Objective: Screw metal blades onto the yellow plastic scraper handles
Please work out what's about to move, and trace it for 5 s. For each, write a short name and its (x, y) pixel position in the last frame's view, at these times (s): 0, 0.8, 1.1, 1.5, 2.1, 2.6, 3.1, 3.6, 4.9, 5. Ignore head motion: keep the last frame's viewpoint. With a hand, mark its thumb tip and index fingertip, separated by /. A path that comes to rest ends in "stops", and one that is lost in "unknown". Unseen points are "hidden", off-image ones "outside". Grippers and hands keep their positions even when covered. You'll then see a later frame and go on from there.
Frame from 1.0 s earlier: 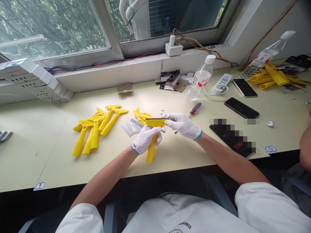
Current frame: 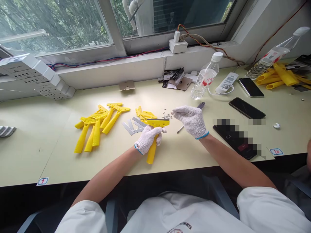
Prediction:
left hand: (163, 128)/(164, 131) (163, 129)/(164, 132) (164, 128)/(164, 132) (164, 129)/(164, 132) (164, 130)/(165, 134) (163, 131)/(164, 134) (164, 133)/(164, 136) (166, 134)/(166, 139) (163, 131)/(163, 135) (163, 130)/(163, 135)
right hand: (171, 115)/(173, 111) (166, 122)/(162, 121) (166, 121)/(165, 120) (166, 123)/(164, 124) (165, 125)/(162, 122) (165, 127)/(162, 122) (166, 125)/(163, 120) (167, 130)/(164, 123) (189, 108)/(197, 101) (190, 110)/(200, 102)

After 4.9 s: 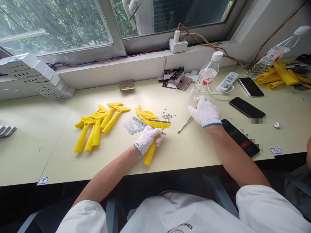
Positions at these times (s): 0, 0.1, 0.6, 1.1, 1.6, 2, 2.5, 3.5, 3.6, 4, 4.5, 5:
yellow plastic scraper with metal blade: (155, 137) (155, 136) (154, 136) (154, 136) (154, 135) (154, 135) (153, 135) (150, 132) stops
screwdriver with red and clear handle: (192, 115) (193, 115) (193, 115) (200, 105) (196, 107) (194, 108) (191, 109) (188, 114) (188, 113) (186, 111) (189, 112) (187, 110)
left hand: (163, 130)/(163, 134) (163, 130)/(163, 134) (162, 129)/(162, 134) (162, 128)/(162, 133) (161, 129)/(161, 133) (161, 128)/(162, 133) (161, 128)/(161, 132) (157, 127)/(158, 130) stops
right hand: (189, 108)/(198, 101) (190, 109)/(200, 102) (191, 106)/(187, 101) (211, 92)/(210, 95) (203, 97)/(203, 98) (199, 102)/(201, 100) (197, 107)/(200, 95) (202, 108)/(205, 105) unknown

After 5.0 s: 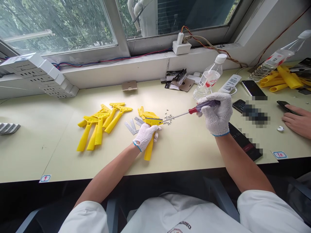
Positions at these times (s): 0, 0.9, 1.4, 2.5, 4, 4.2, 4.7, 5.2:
screwdriver with red and clear handle: (190, 111) (191, 113) (190, 112) (191, 112) (191, 113) (191, 113) (202, 106) (186, 129)
right hand: (201, 108)/(208, 100) (200, 111)/(205, 105) (204, 106)/(206, 101) (198, 112)/(206, 103) (197, 112)/(207, 104) (199, 113)/(205, 105) (216, 98)/(224, 90) (184, 115)/(185, 112)

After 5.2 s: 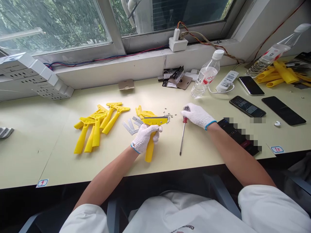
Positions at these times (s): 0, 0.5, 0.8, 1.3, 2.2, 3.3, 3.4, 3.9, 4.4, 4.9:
yellow plastic scraper with metal blade: (153, 134) (157, 138) (158, 144) (158, 144) (158, 144) stops
left hand: (160, 127)/(160, 132) (165, 135)/(165, 138) (169, 144)/(167, 148) (168, 144)/(167, 149) (168, 143)/(167, 147) (168, 147)/(167, 151) (169, 147)/(167, 151) (168, 149)/(166, 152) stops
right hand: (182, 113)/(183, 110) (171, 119)/(171, 123) (168, 133)/(170, 134) (168, 133)/(171, 134) (168, 132)/(172, 133) (169, 134)/(168, 136) (168, 132)/(166, 133) (165, 136)/(165, 134) (165, 136)/(165, 137) (166, 134)/(168, 136)

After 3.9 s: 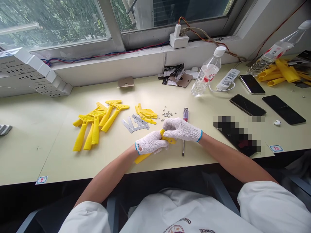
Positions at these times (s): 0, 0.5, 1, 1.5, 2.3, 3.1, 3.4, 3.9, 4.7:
yellow plastic scraper with metal blade: (157, 144) (157, 145) (157, 145) (157, 145) (157, 145) (155, 135) stops
screwdriver with red and clear handle: (185, 131) (185, 131) (185, 131) (185, 131) (185, 131) (185, 131) (183, 130) (198, 108) (199, 106)
left hand: (167, 147)/(165, 150) (167, 148)/(165, 150) (168, 148)/(165, 150) (168, 149)/(166, 151) (167, 149)/(165, 151) (163, 132)/(162, 137) (164, 131)/(163, 136) (162, 129)/(161, 133) (163, 130)/(162, 133)
right hand: (164, 134)/(164, 132) (164, 135)/(164, 135) (166, 132)/(168, 134) (166, 132)/(168, 135) (165, 135)/(165, 134) (185, 108)/(194, 114) (177, 116)/(189, 119) (207, 92)/(202, 94) (210, 96)/(211, 93)

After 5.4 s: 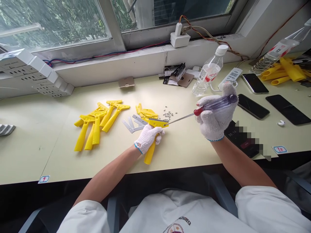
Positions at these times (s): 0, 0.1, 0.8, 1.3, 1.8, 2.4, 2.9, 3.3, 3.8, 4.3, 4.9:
screwdriver with red and clear handle: (197, 113) (196, 112) (192, 117) (192, 113) stops
right hand: (201, 113)/(217, 88) (197, 112)/(225, 82) (203, 117)/(220, 107) (215, 109)/(219, 96) (218, 111)/(214, 101) (216, 108)/(216, 96) (201, 109)/(215, 98) (206, 107)/(215, 96) (209, 113)/(216, 95) (206, 109)/(213, 98) (213, 109)/(214, 100)

